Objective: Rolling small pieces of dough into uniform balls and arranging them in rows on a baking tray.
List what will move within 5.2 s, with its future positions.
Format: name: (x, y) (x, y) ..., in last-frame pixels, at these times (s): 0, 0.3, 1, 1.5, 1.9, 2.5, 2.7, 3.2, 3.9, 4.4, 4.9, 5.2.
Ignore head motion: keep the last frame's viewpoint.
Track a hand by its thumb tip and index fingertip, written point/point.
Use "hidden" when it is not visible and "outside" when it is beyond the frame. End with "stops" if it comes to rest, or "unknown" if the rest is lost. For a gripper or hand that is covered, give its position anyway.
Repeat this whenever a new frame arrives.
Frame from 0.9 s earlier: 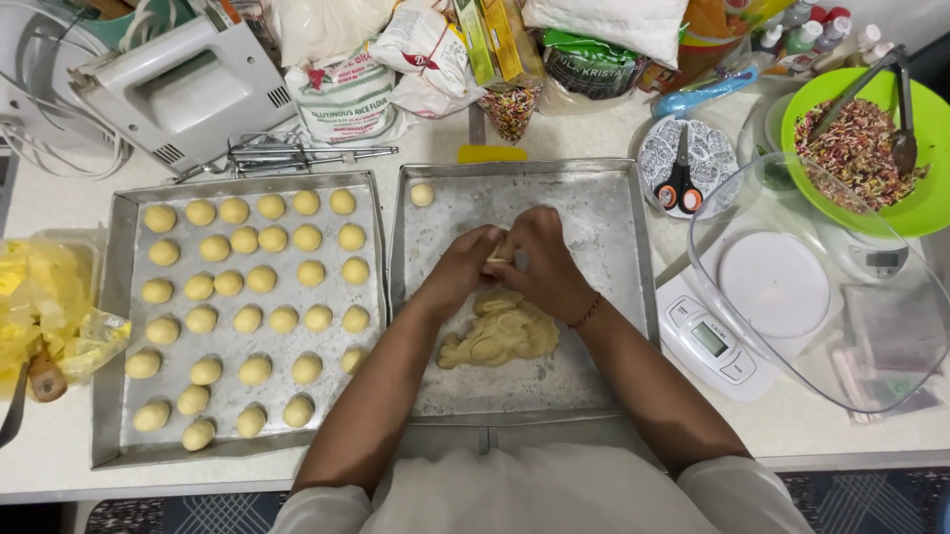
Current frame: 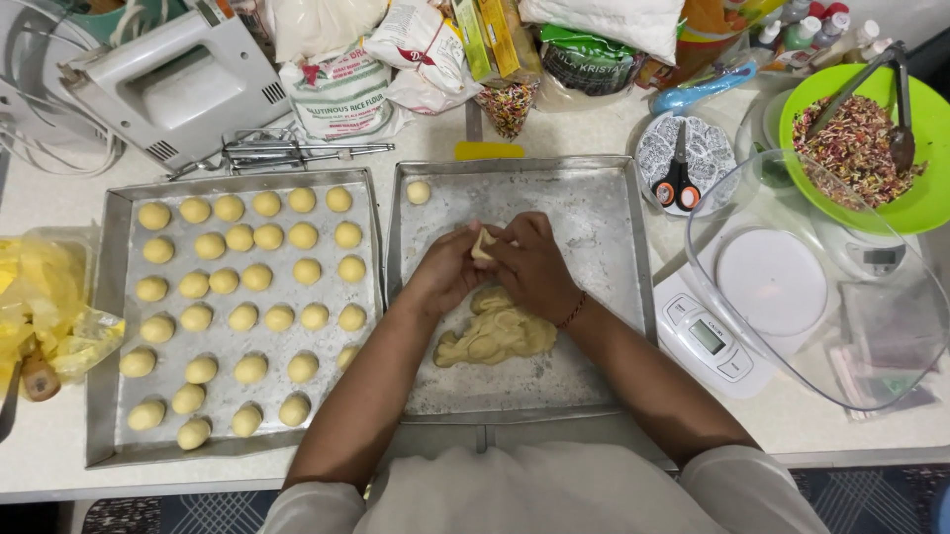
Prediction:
small dough piece: (482, 246) (488, 243) (473, 245) (490, 279) (482, 227) (494, 237) (495, 231) (499, 230) (490, 221) (489, 250) (505, 242) (491, 233)
tiny pinch of dough: hidden hidden hidden (531, 312) (507, 230) hidden hidden hidden hidden hidden hidden hidden
left hand: (478, 222)/(499, 228) (499, 236)/(504, 208) (480, 230)/(492, 238) (510, 293)/(506, 289) (480, 228)/(499, 209) (490, 222)/(510, 224) (488, 220)/(499, 198) (499, 232)/(497, 225) (485, 217)/(503, 220) (492, 224)/(503, 231) (494, 229)/(508, 231) (482, 219)/(495, 230)
right hand: (485, 253)/(486, 247) (480, 266)/(496, 211) (510, 296)/(512, 294) (525, 307)/(513, 304) (514, 230)/(509, 225) (507, 227)/(498, 213) (503, 226)/(502, 205) (511, 227)/(510, 220) (500, 233)/(501, 197) (488, 251)/(504, 245) (509, 232)/(504, 229) (499, 238)/(496, 224)

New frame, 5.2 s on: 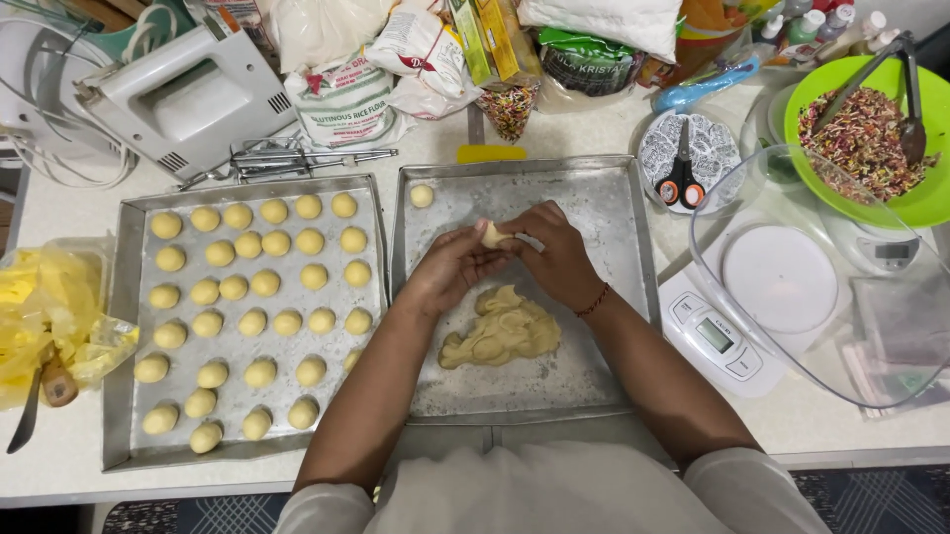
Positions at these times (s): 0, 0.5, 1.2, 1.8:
small dough piece: (494, 236) (506, 253) (502, 255) (497, 235)
left hand: (485, 222)/(498, 233) (502, 248)/(507, 222) (500, 242)/(510, 238) (487, 220)/(505, 230)

